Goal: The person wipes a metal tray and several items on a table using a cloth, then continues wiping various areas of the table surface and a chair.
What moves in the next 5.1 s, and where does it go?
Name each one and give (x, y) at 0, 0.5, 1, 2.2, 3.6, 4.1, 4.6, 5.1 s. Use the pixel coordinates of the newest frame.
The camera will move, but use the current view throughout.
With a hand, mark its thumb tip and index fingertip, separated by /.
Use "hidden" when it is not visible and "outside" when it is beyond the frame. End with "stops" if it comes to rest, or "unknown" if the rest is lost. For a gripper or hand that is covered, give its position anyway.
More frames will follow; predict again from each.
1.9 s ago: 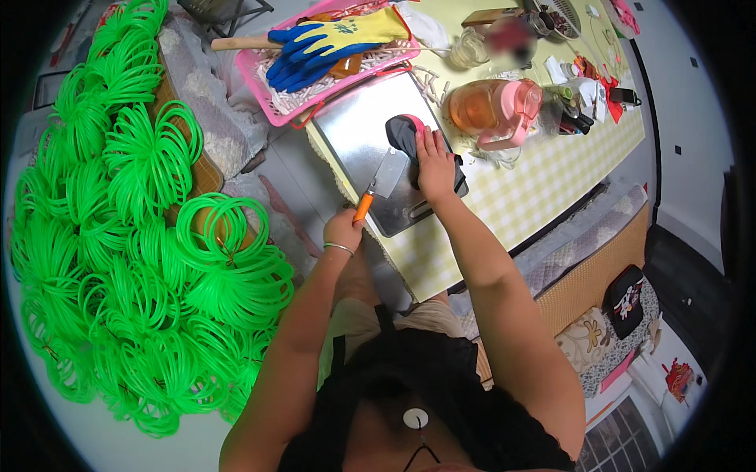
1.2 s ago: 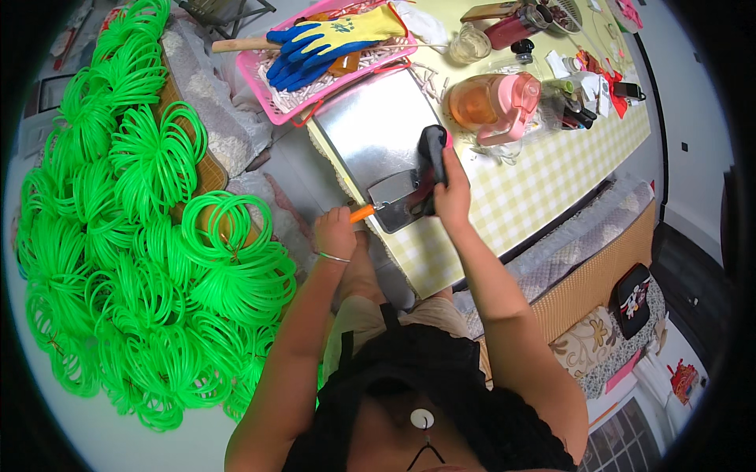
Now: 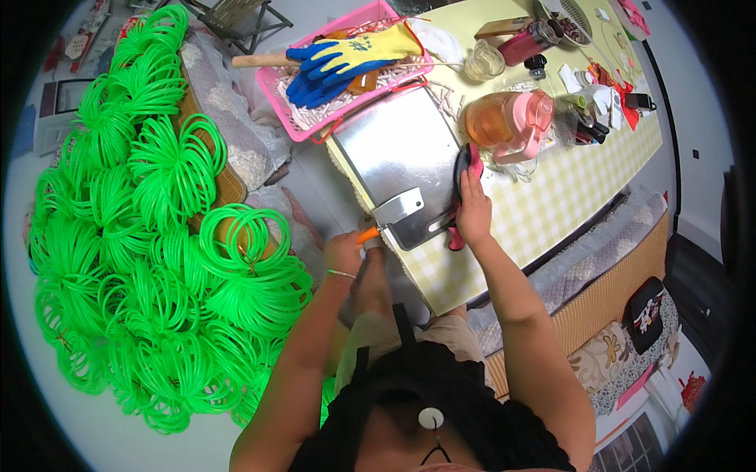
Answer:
pink and grey cloth: (465, 183) (467, 177) (436, 157) (465, 192) stops
small cleaver with orange handle: (392, 212) (322, 129) (317, 123) (386, 166) hidden hidden (392, 158) (392, 158)
bunch of small white sticks: (445, 98) (445, 98) (445, 98) (445, 98) hidden (436, 139) (557, 151) hidden
left hand: (361, 244)/(358, 234) (301, 172)/(294, 160) (289, 165)/(281, 155) (369, 184)/(362, 161) (449, 105)/(453, 101) (428, 135)/(436, 129) (564, 153)/(553, 146) (449, 165)/(446, 163)
right hand: (466, 202)/(466, 172) (463, 203)/(462, 174) (432, 176)/(426, 150) (494, 204)/(499, 193) unknown

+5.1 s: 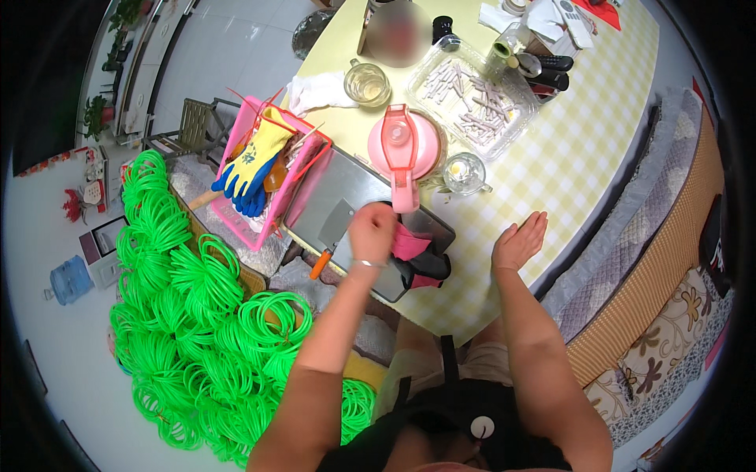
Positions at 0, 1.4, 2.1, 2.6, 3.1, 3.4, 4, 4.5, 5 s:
pitcher with pink lid: (405, 146) (405, 146) (407, 144) (406, 140) (399, 128) stops
clear glass mug: (464, 175) (464, 175) (464, 175) (464, 175) (464, 175) (464, 175) (544, 184) stops
left hand: (390, 214)/(388, 211) (488, 194)/(499, 196) (412, 192)/(423, 190) (395, 202)/(379, 184) (410, 166)/(401, 158) (440, 175)/(435, 166) (513, 188)/(502, 171) (477, 153)/(476, 151) (397, 229)/(395, 219)

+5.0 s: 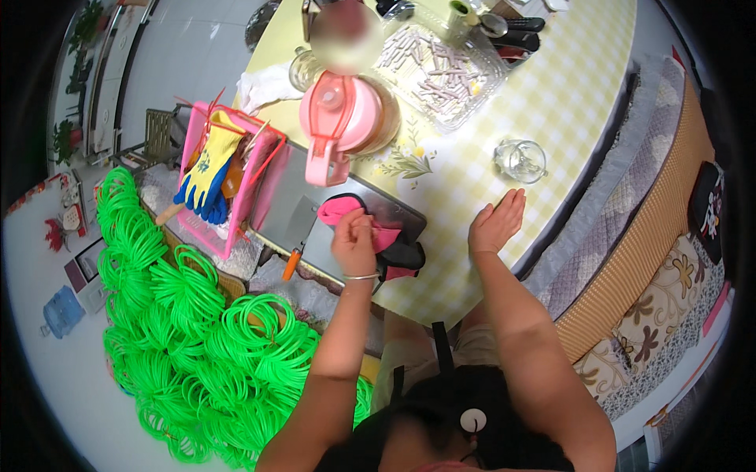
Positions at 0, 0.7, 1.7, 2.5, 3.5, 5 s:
pink and grey cloth: (380, 240) (380, 240) (293, 190) (298, 273) (352, 245) (398, 195)
small cleaver with orange handle: (299, 232) (313, 231) (295, 270) (313, 247) (296, 178) (278, 328)
steel cutting board tray: (331, 224) (331, 224) (331, 224) (331, 224) (346, 206) (355, 303)
left hand: (365, 221)/(362, 210) (317, 266)/(308, 261) (314, 302)/(321, 292) (311, 262)/(335, 267) (285, 207)/(263, 188) (308, 340)/(302, 337)
right hand: (489, 206)/(514, 190) (496, 201)/(519, 186) (315, 195)/(299, 169) (354, 281)/(323, 273) (388, 251)/(363, 229) (397, 200)/(404, 164)

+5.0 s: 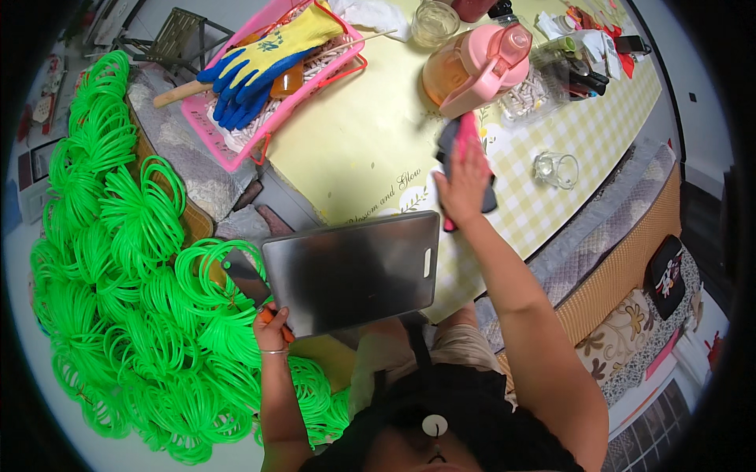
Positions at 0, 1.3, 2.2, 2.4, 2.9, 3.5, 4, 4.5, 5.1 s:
pink and grey cloth: (462, 159) (404, 127) (488, 157) (468, 195) (354, 191) (486, 216) (480, 201) (463, 278) (481, 243)
small cleaver with orange handle: (250, 286) (259, 299) (236, 303) (227, 307) (208, 307) (210, 190) (252, 193) (251, 235) (276, 228)
steel cutting board tray: (353, 273) (356, 286) (344, 288) (336, 292) (338, 296) (347, 217) (378, 203) (370, 204) (382, 208)
left hand: (285, 307)/(277, 303) (292, 323)/(283, 317) (266, 317)/(268, 322) (257, 318)/(260, 324) (253, 327)/(245, 325) (251, 218)/(248, 226) (288, 209)/(284, 216) (280, 237)/(278, 247) (312, 240)/(304, 246)
right hand: (435, 172)/(458, 139) (399, 142)/(396, 108) (476, 162)/(490, 138) (457, 204)/(470, 176) (350, 205)/(328, 195) (483, 230)/(478, 205) (487, 198)/(489, 184) (471, 251)/(447, 252) (478, 223)/(491, 219)

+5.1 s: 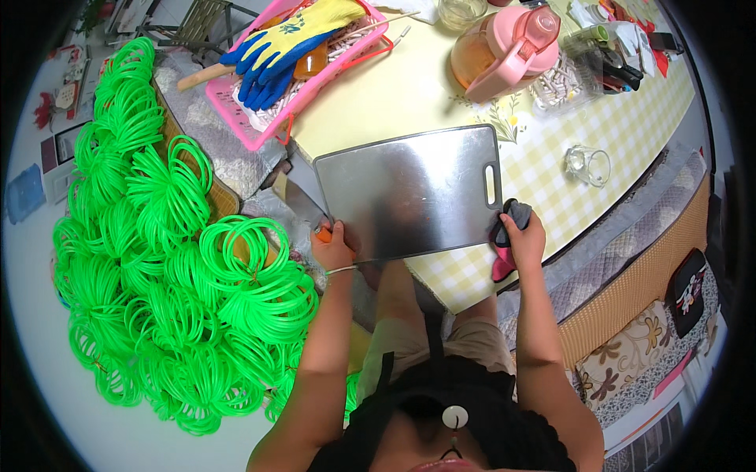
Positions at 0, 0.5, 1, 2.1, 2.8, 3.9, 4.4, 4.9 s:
pink and grey cloth: (508, 236) (461, 268) (468, 189) (505, 189) (520, 149) (523, 133) (530, 197) (454, 272)
small cleaver with orange handle: (302, 206) (348, 125) (327, 200) (360, 141) (367, 138) stops
steel cutting board tray: (410, 192) (417, 165) (394, 150) stops
left hand: (338, 220)/(329, 226) (349, 160)/(337, 134) (340, 233)/(323, 218) (374, 182)/(351, 153) (420, 235)/(399, 181) (412, 234)/(397, 180) stops
right hand: (506, 215)/(520, 212) (458, 245)/(462, 248) (460, 206)/(470, 186) (529, 209)/(520, 184) (494, 168)/(505, 136) (489, 122)/(505, 92) (516, 212)/(515, 178) (451, 279)/(435, 268)

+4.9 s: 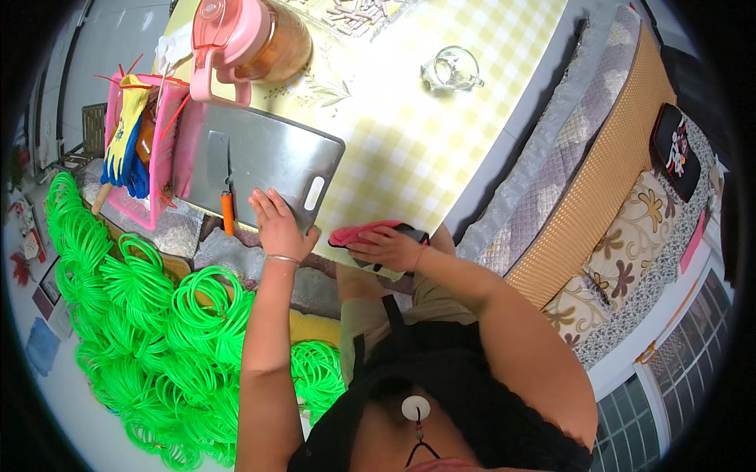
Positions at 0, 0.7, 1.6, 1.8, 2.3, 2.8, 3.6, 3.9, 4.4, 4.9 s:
pink and grey cloth: (376, 241) (402, 138) (405, 140) (403, 139) (415, 156) (427, 159) (432, 74) stops
clear glass mug: (451, 71) (451, 71) (451, 71) (451, 71) (451, 71) (433, 86) (291, 107) stops
small white stick: (207, 70) (207, 70) hidden hidden (400, 53) hidden hidden hidden hidden hidden
left hand: (312, 228)/(268, 191) (317, 226)/(272, 188) (223, 110)/(214, 97) (277, 174)/(267, 148) (404, 55)/(403, 40) (414, 87)/(412, 79) (333, 175)/(294, 152) (347, 197)/(303, 163) stops
right hand: (376, 249)/(352, 246) (388, 152)/(378, 116) (391, 157)/(383, 120) (388, 159)/(380, 122) (379, 166)/(373, 127) (378, 156)/(376, 127) (402, 78)/(406, 42) (422, 33)/(430, 29) (426, 26)/(430, 23) outside

